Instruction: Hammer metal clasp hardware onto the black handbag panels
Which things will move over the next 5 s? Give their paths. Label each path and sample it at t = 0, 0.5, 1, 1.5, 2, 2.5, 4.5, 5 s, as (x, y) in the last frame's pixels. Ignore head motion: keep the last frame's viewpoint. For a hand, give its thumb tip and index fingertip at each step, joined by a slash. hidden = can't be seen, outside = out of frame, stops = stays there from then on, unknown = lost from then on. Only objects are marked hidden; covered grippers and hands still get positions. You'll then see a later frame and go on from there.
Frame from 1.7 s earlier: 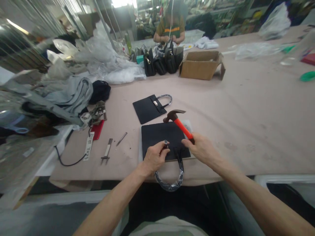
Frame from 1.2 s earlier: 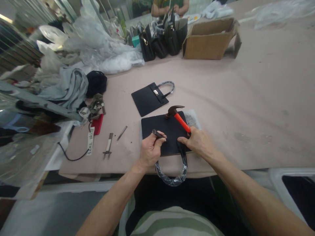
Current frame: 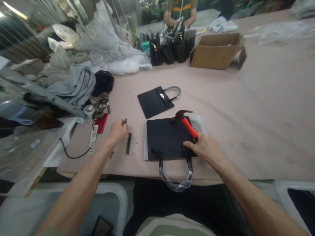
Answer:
claw hammer with red and black handle: (195, 136) (195, 137) (194, 136) (197, 135) (223, 149) hidden hidden (229, 145)
thin round metal punch: (125, 122) (164, 138) (166, 140) (171, 143) (173, 144) (172, 143) (134, 130) (134, 130)
left hand: (130, 126)/(129, 124) (168, 139)/(167, 139) (169, 141)/(170, 141) (172, 144)/(175, 146) (173, 146)/(176, 147) (173, 146)/(176, 147) (150, 167)/(152, 163) unknown
right hand: (185, 140)/(193, 140) (185, 140)/(193, 140) (185, 141)/(193, 140) (194, 135)/(196, 142) (219, 156)/(228, 165) unknown

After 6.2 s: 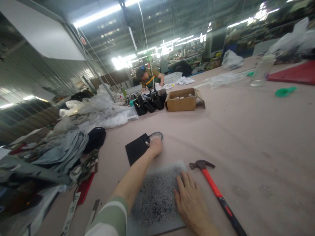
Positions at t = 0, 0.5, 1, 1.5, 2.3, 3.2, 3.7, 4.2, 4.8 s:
black handbag panel with metal clasp: (139, 149) (153, 162) (157, 191) (158, 191) (157, 189) stops
flat dark metal punch: (108, 212) (108, 212) (108, 212) (108, 212) (108, 212) (109, 210) (112, 199) (112, 195) (112, 195)
left hand: (159, 145)/(160, 143) (145, 188)/(153, 187) outside outside outside/(149, 235) (108, 215)/(104, 222) (113, 198)/(110, 197) (98, 202)/(97, 202) (99, 218)/(97, 220)
right hand: (178, 189)/(176, 177) (188, 182)/(187, 172) (171, 196)/(171, 181) (161, 222)/(155, 198) (160, 223)/(155, 198) (161, 219)/(155, 197) (160, 224)/(155, 197) (158, 220)/(155, 196) (158, 225)/(155, 197)

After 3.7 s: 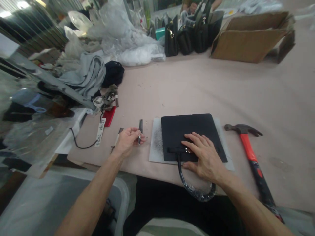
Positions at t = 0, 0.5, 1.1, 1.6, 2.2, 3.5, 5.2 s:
claw hammer with red and black handle: (253, 159) (253, 159) (253, 159) (253, 159) (253, 159) (253, 159) (251, 167)
two-pronged metal punch: (119, 134) (122, 134) (125, 134) (159, 135) (163, 138) (166, 140) (175, 148)
left hand: (143, 131)/(138, 130) (127, 131)/(125, 130) (131, 141)/(129, 142) (167, 143)/(168, 140) (170, 144)/(171, 143) (172, 147)/(173, 146) (174, 152)/(177, 152)
right hand: (184, 162)/(184, 143) (184, 159)/(184, 142) (183, 162)/(183, 143) (183, 162)/(183, 143) (185, 161)/(183, 143) (185, 161)/(184, 145) (252, 183)/(263, 191)

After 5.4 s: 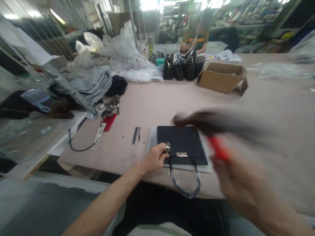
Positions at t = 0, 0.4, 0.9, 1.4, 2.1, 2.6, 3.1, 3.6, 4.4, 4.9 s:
claw hammer with red and black handle: (224, 156) (231, 157) (235, 170) stops
two-pronged metal punch: (168, 148) (167, 149) (164, 153) (171, 143) (182, 141) (179, 139) (180, 139) (182, 140) (184, 143) (185, 140)
left hand: (166, 155)/(168, 154) (166, 155)/(169, 153) (167, 156)/(169, 154) (180, 149)/(179, 147) (191, 147)/(189, 145) (188, 144)/(188, 143) (189, 144)/(189, 144) (191, 145)/(191, 144) (193, 149)/(193, 147) (195, 149)/(194, 148)
right hand: (207, 163)/(219, 173) (226, 155)/(228, 165) (203, 157)/(205, 152) (201, 161)/(203, 158) (198, 155)/(197, 156) (197, 156)/(196, 160) (196, 154)/(195, 159) (195, 154)/(194, 157) (199, 160)/(196, 159) (199, 165)/(199, 166)

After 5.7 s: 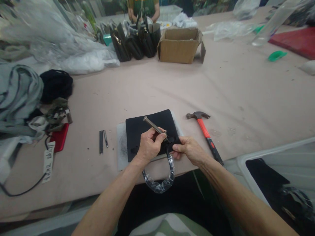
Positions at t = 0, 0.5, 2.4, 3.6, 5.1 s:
two-pronged metal punch: (155, 127) (166, 133) (174, 132) (106, 126) (71, 157)
left hand: (164, 134)/(165, 132) (169, 139)/(170, 137) (173, 142)/(174, 142) (118, 127)/(119, 132) (105, 140)/(101, 144)

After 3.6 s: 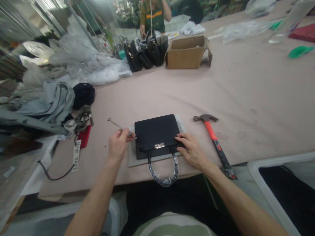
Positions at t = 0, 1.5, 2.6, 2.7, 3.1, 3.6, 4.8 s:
two-pronged metal punch: (120, 128) (92, 152) stops
left hand: (128, 128)/(130, 133) (119, 140)/(115, 144) (145, 151)/(148, 153) (143, 153)/(146, 155) (141, 156)/(149, 154) (143, 158)/(149, 153) (118, 142)/(114, 144)
right hand: (179, 146)/(174, 139) (163, 145)/(162, 144) (177, 146)/(170, 150) (179, 147)/(173, 152) (173, 150)/(173, 155) (175, 154)/(163, 148) (165, 152)/(161, 144)

